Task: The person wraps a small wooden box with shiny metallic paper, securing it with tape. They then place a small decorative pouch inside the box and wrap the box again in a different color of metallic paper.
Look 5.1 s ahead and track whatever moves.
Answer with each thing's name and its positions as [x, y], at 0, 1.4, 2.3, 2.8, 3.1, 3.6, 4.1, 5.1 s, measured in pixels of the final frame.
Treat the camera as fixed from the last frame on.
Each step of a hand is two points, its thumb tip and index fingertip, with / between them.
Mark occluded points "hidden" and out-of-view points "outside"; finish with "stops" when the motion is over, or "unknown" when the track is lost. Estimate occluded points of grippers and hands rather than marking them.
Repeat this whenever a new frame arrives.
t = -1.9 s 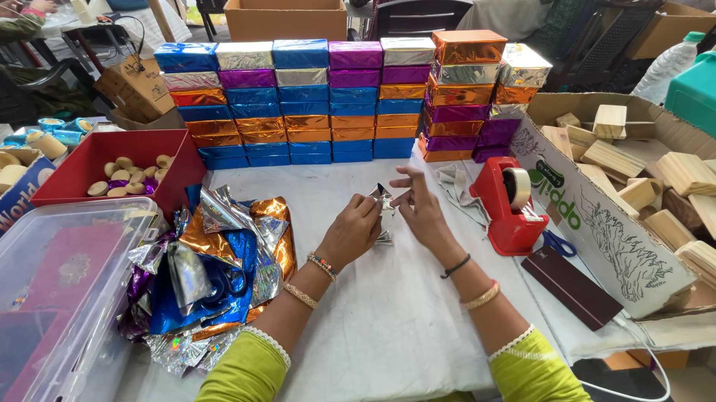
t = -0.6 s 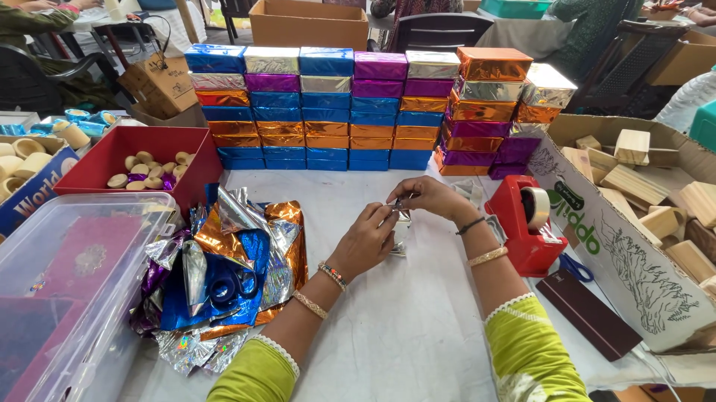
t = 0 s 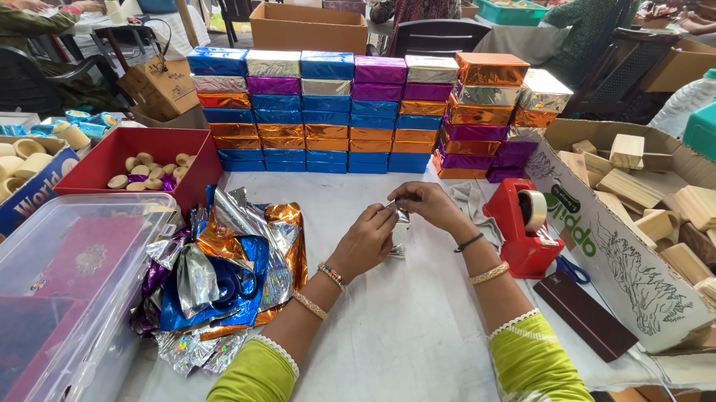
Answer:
small block wrapped in silver foil: [398, 229] [396, 230] [397, 220] [399, 213] stops
left hand: [386, 235]/[396, 214] [391, 230]/[393, 208] [394, 221]/[396, 204] [397, 214]/[392, 200] [396, 207]/[392, 200] [398, 208]/[396, 206] [398, 216]/[400, 205] [397, 221]/[401, 210]
right hand: [399, 203]/[392, 200] [400, 226]/[401, 204] [405, 219]/[405, 197] [407, 215]/[411, 200] [407, 215]/[408, 205] [408, 218]/[406, 205] [408, 202]/[411, 190] [399, 192]/[398, 180]

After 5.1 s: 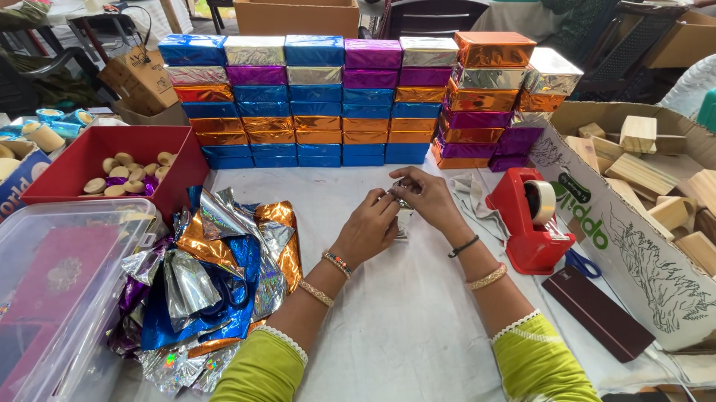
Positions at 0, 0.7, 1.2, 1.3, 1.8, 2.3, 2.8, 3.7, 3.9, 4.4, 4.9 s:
left hand: [393, 220]/[397, 208] [391, 215]/[395, 200] [390, 213]/[393, 202] [391, 213]/[394, 201] [391, 212]/[396, 190] [390, 212]/[396, 195] [391, 213]/[397, 200] stops
right hand: [395, 189]/[393, 176] [397, 197]/[395, 176] [398, 211]/[393, 178] [400, 213]/[392, 181] [399, 209]/[391, 186] [398, 208]/[391, 189] [404, 202]/[407, 185] [555, 225]/[566, 228] [550, 225]/[562, 228] [560, 221]/[559, 225] [565, 225]/[569, 223]

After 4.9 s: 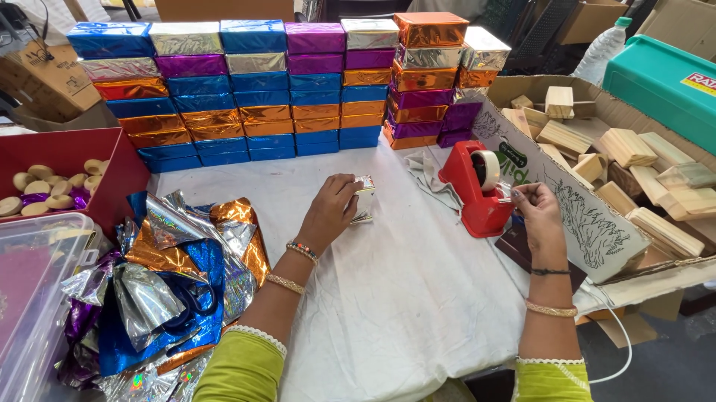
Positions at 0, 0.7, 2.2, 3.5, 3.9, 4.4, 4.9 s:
right hand: [513, 190]/[517, 188] [517, 205]/[517, 205] [366, 173]/[369, 174] [367, 176]/[365, 172] [365, 190]/[366, 185] [363, 173]/[364, 174] [360, 180]/[366, 162]

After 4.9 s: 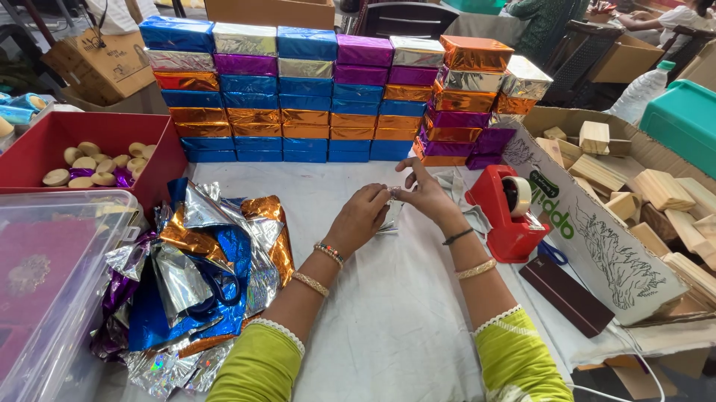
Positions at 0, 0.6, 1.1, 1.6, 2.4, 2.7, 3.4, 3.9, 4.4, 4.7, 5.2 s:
small block wrapped in silver foil: [392, 210] [388, 211] [377, 198] [382, 197] [379, 210] [382, 210] stops
left hand: [386, 207]/[390, 193] [384, 205]/[381, 196] [363, 206]/[353, 181] [371, 220]/[364, 200] [378, 203]/[374, 193] [380, 203]/[374, 185] [382, 206]/[375, 182] [367, 207]/[386, 191] [375, 198]/[375, 192] [390, 207]/[371, 186] [372, 197]/[364, 179]
right hand: [391, 193]/[397, 176] [408, 188]/[400, 181] [390, 213]/[391, 186] [390, 208]/[398, 174] [388, 202]/[392, 173] [410, 187]/[403, 182] [401, 184]/[406, 167] [392, 207]/[392, 176] [395, 200]/[391, 180] [396, 198]/[394, 183] [385, 200]/[389, 189]

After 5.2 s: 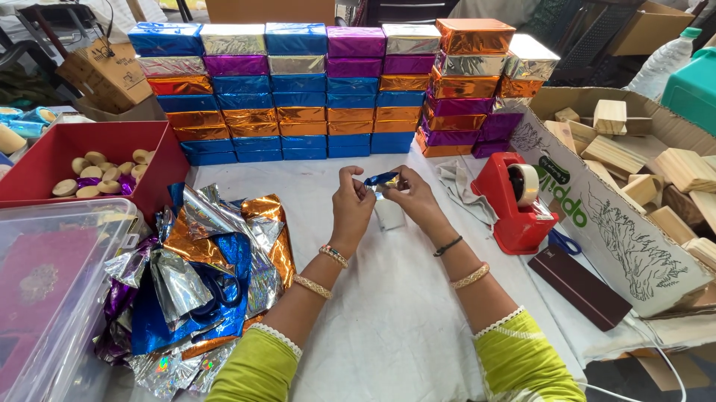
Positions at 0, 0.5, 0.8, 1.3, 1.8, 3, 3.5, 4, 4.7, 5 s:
left hand: [371, 190]/[362, 172] [372, 190]/[365, 169] [378, 192]/[372, 171] [381, 194]/[380, 174] [381, 194]/[386, 177] [382, 192]/[381, 170] [381, 192]/[383, 168] [382, 191]/[386, 172] [387, 201]/[386, 178] [386, 201]/[385, 180]
right hand: [385, 193]/[389, 181] [380, 190]/[387, 178] [382, 188]/[387, 178] [390, 181]/[389, 178] [396, 178]/[404, 170] [386, 189]/[390, 170] [394, 187]/[393, 164] [409, 176]/[408, 154] [390, 184]/[384, 182] [389, 189]/[386, 183]

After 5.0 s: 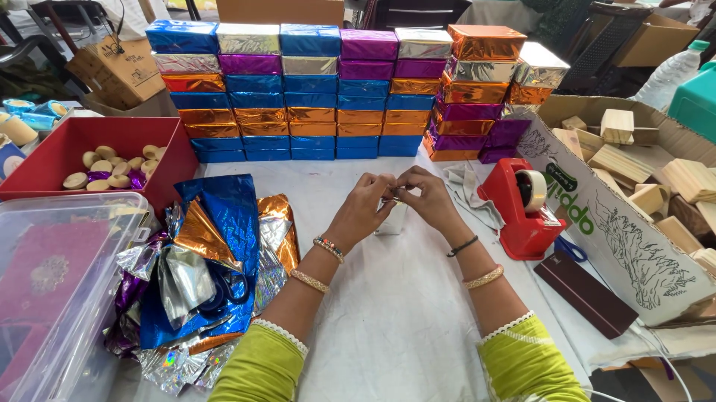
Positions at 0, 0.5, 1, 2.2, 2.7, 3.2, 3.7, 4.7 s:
right hand: [396, 192]/[394, 187] [398, 206]/[392, 194] [399, 205]/[393, 197] [504, 185]/[513, 180] [542, 212]/[552, 215] [543, 209]/[554, 213] [550, 206]/[554, 215] [561, 217]/[575, 214]

